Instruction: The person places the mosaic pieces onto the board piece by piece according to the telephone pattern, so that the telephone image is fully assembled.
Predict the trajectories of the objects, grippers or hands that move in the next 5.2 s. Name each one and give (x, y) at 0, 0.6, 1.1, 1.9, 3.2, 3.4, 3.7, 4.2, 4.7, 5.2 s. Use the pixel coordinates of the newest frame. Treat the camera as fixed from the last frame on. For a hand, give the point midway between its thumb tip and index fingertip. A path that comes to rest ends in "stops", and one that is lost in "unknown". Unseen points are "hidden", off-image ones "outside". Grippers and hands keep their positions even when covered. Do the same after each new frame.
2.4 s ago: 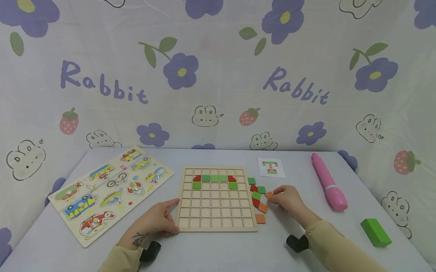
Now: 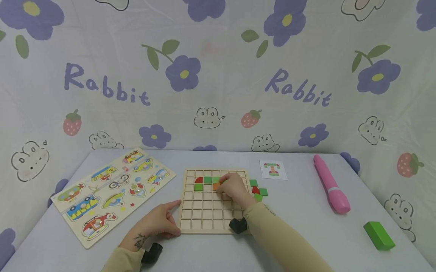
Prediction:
orange square tile: (265, 210) (265, 210) (265, 210) (265, 210) (220, 194) (219, 195) stops
right hand: (222, 181) (231, 171) (260, 188) (266, 205) (225, 188) (224, 188) (223, 189) (230, 187) (262, 206) (264, 213)

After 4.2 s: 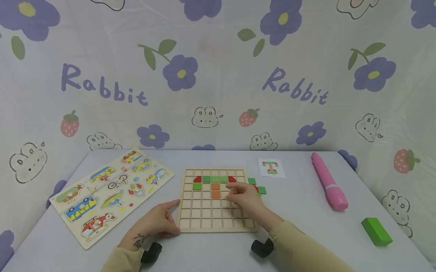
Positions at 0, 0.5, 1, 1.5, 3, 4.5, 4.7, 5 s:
orange square tile: (260, 219) (260, 219) (260, 219) (263, 213) (217, 202) stops
right hand: (229, 186) (260, 204) (262, 211) (262, 206) (222, 195) (256, 174) (258, 177) (261, 183)

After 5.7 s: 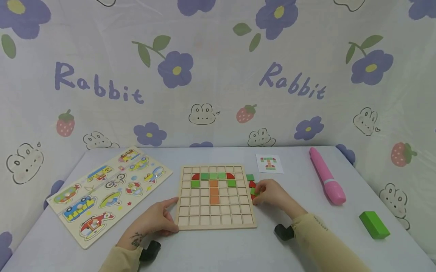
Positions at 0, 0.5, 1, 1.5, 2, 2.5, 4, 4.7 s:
red quarter-circle tile: (253, 198) (256, 202) (265, 197) (262, 195) (231, 193) (224, 198) stops
red quarter-circle tile: (252, 184) (252, 184) (252, 184) (252, 184) (252, 184) (252, 184) (251, 184) (225, 177)
right hand: (255, 192) (257, 198) (265, 192) (260, 193) (234, 190) (227, 195) (254, 182) (228, 174)

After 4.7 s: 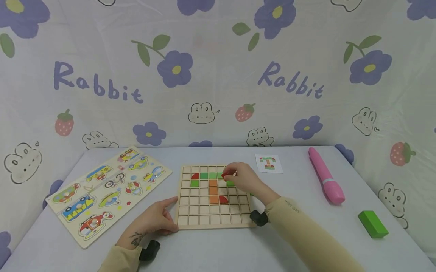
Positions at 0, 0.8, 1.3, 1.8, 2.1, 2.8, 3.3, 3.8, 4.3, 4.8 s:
red quarter-circle tile: (224, 177) (203, 197) stops
green square tile: (259, 185) (259, 185) (259, 185) (259, 186) (260, 186) (260, 186) (261, 180) (237, 198) (226, 208) (225, 209)
right hand: (227, 173) (208, 195) (207, 195) (228, 178) (253, 175) (260, 183) (261, 178) (240, 194) (230, 202) (232, 194)

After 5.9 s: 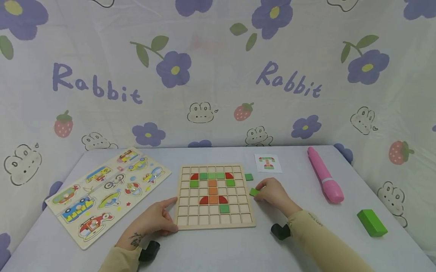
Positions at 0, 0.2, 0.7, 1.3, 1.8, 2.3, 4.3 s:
lime green square tile: (254, 193) (257, 187) (227, 187) (217, 207) stops
right hand: (256, 189) (257, 184) (232, 184) (220, 201) (218, 202) (230, 179) unknown

